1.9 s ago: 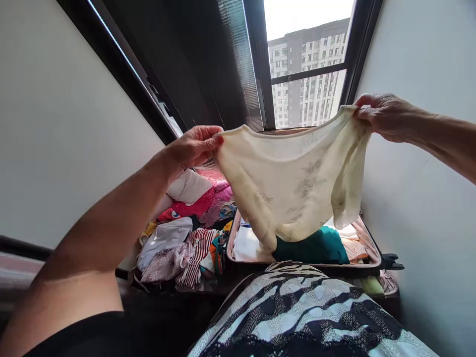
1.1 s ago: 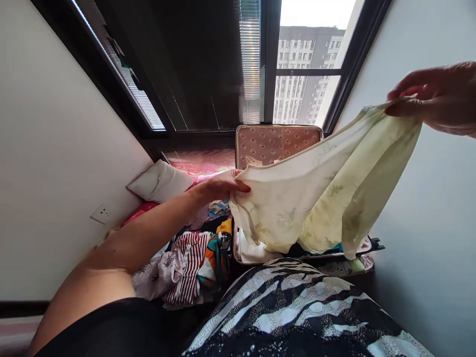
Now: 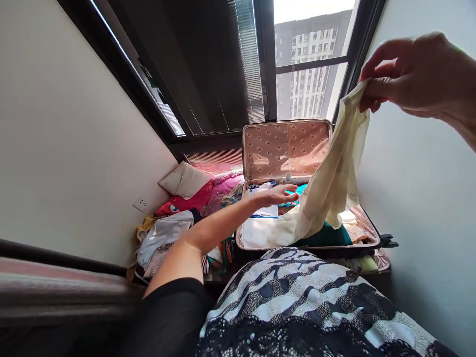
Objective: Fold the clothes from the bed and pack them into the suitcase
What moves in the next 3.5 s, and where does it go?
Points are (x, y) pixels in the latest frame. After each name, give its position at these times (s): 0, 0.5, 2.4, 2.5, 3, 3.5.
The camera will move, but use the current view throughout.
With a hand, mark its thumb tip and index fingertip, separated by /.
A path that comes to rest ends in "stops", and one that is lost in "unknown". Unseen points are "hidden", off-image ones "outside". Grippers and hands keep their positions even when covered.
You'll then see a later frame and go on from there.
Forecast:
cream sheer blouse: (329, 183) (337, 190) (305, 156) (303, 154) (293, 140) (297, 176)
right hand: (359, 94)/(362, 83) (406, 104)/(416, 94) (355, 91)/(375, 89) (343, 92)/(364, 86) (319, 70)/(327, 59) (316, 171)/(324, 168)

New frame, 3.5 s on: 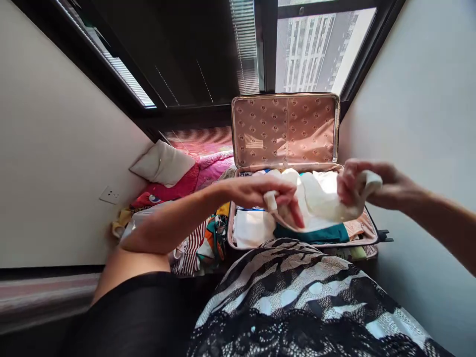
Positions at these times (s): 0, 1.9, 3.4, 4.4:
cream sheer blouse: (316, 201) (285, 207) (332, 192) (333, 187)
left hand: (299, 207)/(273, 195) (266, 201)/(266, 195) (336, 175)/(337, 172) (318, 208)/(321, 203)

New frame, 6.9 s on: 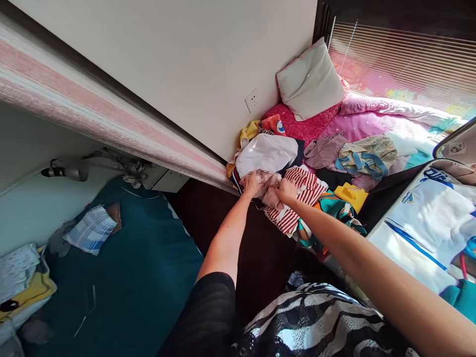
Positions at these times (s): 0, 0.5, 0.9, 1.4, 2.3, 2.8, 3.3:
pale pink floral garment: (268, 188) (268, 193) (412, 265) outside outside outside outside
left hand: (262, 185)/(258, 174) (256, 184)/(253, 178) (375, 247)/(363, 218) outside outside outside outside
right hand: (275, 188)/(279, 182) (284, 192)/(283, 187) (457, 265)/(443, 249) outside outside outside outside

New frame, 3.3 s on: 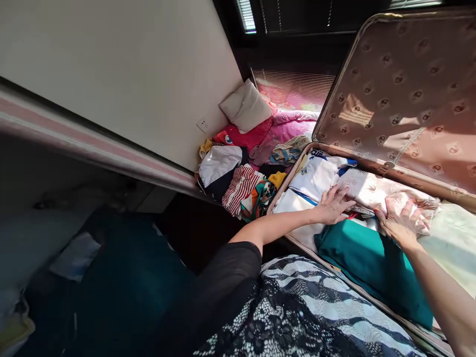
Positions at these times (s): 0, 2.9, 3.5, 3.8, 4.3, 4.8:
teal and orange patterned garment: (258, 200) (311, 204) (304, 218) (306, 218) (306, 217) (304, 214)
left hand: (348, 221)/(359, 205) (307, 188)/(310, 181) (300, 214)/(308, 195) (298, 202)/(298, 198) (293, 205)/(296, 199) (295, 207)/(307, 198)
right hand: (377, 211)/(385, 196) (339, 216)/(317, 214) (312, 228)/(317, 220) (321, 224)/(324, 216) (312, 219)/(323, 211) (307, 223)/(320, 212)

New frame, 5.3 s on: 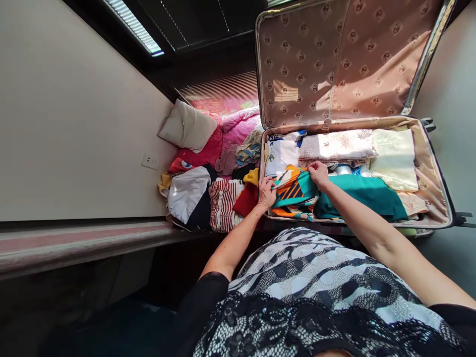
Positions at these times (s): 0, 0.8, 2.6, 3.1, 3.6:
teal and orange patterned garment: (295, 191) (299, 189) (285, 152) stops
left hand: (274, 189)/(275, 187) (284, 181)/(284, 170) (249, 201)/(245, 196) (254, 215)/(249, 212) (258, 214)/(258, 215)
right hand: (303, 162)/(304, 164) (326, 194)/(327, 190) unknown

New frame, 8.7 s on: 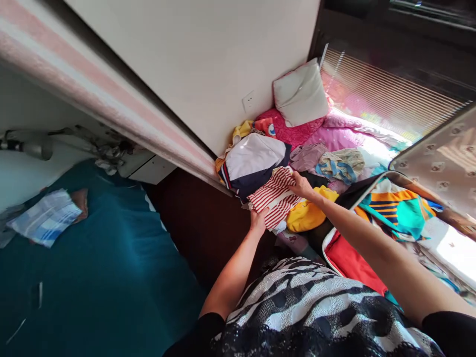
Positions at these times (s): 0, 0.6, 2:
red and white striped garment: (275, 197) (368, 249) (467, 355)
left hand: (271, 206)/(266, 199) (343, 246)/(333, 224) (409, 311)/(411, 297)
right hand: (289, 186)/(288, 179) (389, 255)/(397, 254) outside

